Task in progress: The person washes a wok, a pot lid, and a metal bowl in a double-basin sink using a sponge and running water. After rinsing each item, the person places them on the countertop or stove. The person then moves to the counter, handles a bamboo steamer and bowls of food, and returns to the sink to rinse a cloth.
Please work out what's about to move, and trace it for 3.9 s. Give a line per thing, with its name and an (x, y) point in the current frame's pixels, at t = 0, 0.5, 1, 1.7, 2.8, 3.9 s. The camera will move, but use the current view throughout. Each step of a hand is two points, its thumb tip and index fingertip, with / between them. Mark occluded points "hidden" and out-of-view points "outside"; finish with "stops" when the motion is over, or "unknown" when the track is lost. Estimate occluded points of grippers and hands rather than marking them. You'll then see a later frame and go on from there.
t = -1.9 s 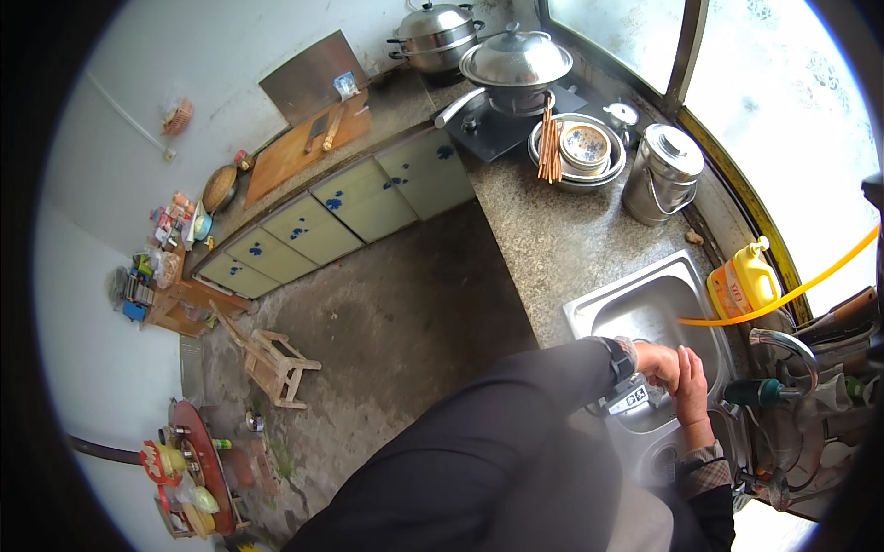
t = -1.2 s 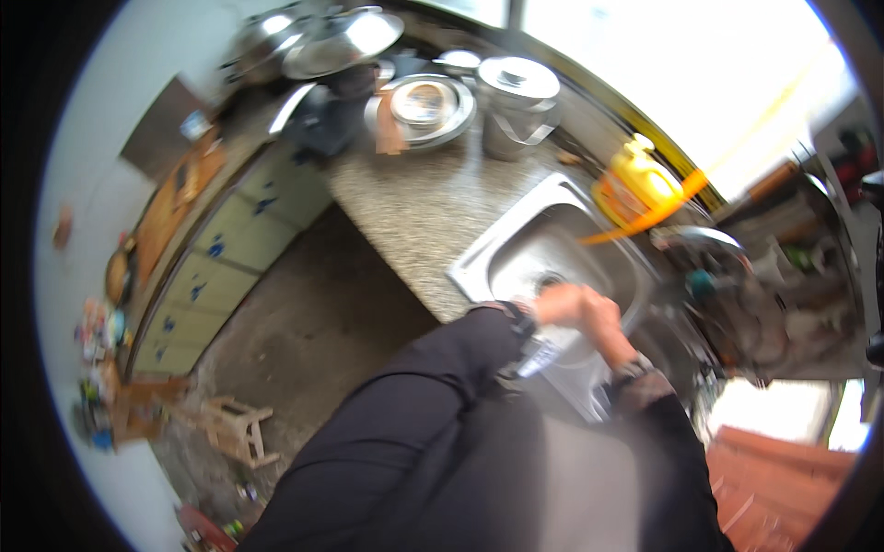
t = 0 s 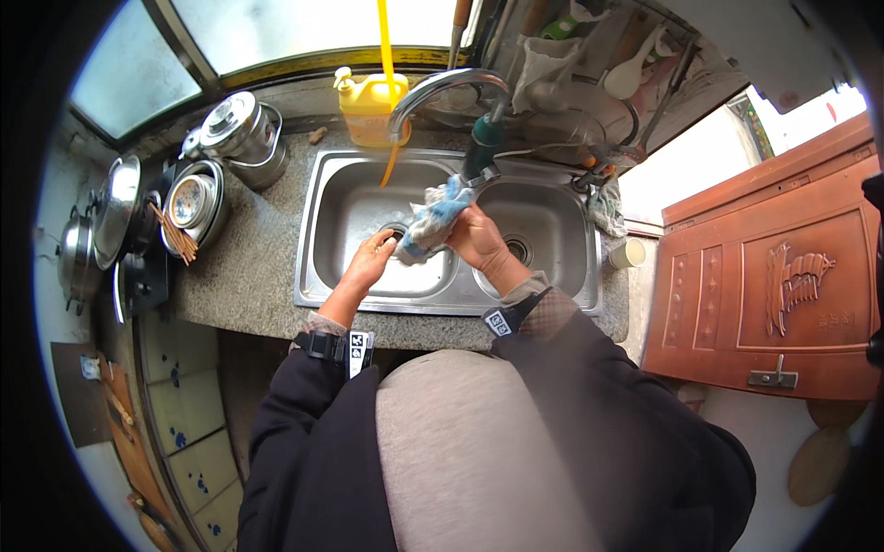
blue and white cloth: (434, 221) (413, 239) (426, 237) (482, 222) (406, 293) (431, 146)
left hand: (392, 238)/(394, 235) (416, 214)/(422, 224) (387, 240)/(391, 234) (299, 318)/(308, 312) (401, 328)/(400, 301) (294, 397)/(297, 391)
right hand: (452, 209)/(442, 190) (423, 242)/(416, 242) (469, 210)/(465, 202) (493, 194)/(483, 196) (425, 289)/(408, 291) (409, 194)/(412, 187)

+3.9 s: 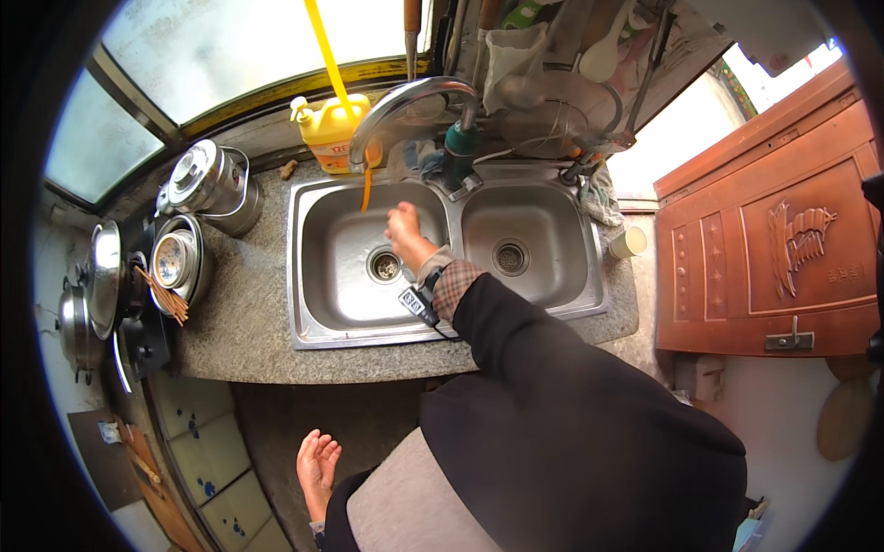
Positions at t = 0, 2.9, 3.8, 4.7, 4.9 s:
red-brown embossed metal door: (767, 241) (799, 227) (777, 172) (702, 32) (702, 32)
left hand: (312, 437)/(314, 430) (710, 134)/(706, 135) (655, 36)/(653, 38) outside outside
right hand: (395, 211)/(397, 203) (766, 377)/(761, 375) (725, 217)/(719, 221) (585, 3)/(585, 4) outside

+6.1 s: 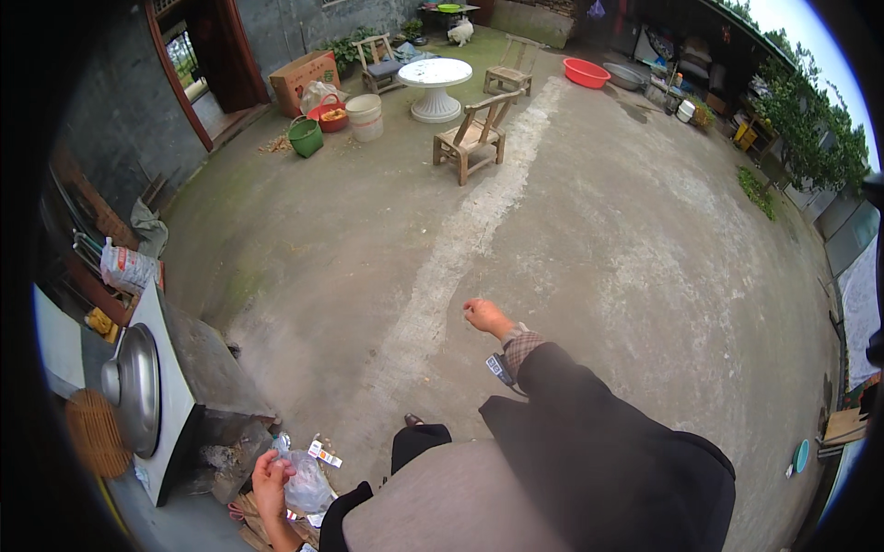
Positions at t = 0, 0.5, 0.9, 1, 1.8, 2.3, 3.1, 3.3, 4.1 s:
left hand: (279, 463)/(276, 452) (205, 334)/(208, 332) (198, 222)/(201, 222) (194, 215)/(196, 214) (187, 155)/(188, 155) (184, 130)/(184, 131) (197, 106)/(198, 107) (197, 100)/(199, 101) (227, 80)/(229, 80)
right hand: (468, 313)/(466, 309) (447, 275)/(453, 278) (429, 247)/(435, 249) (407, 231)/(412, 233) (305, 134)/(308, 137) (272, 127)/(275, 129) (266, 113)/(266, 115) (256, 107)/(258, 109) (248, 98)/(250, 100)

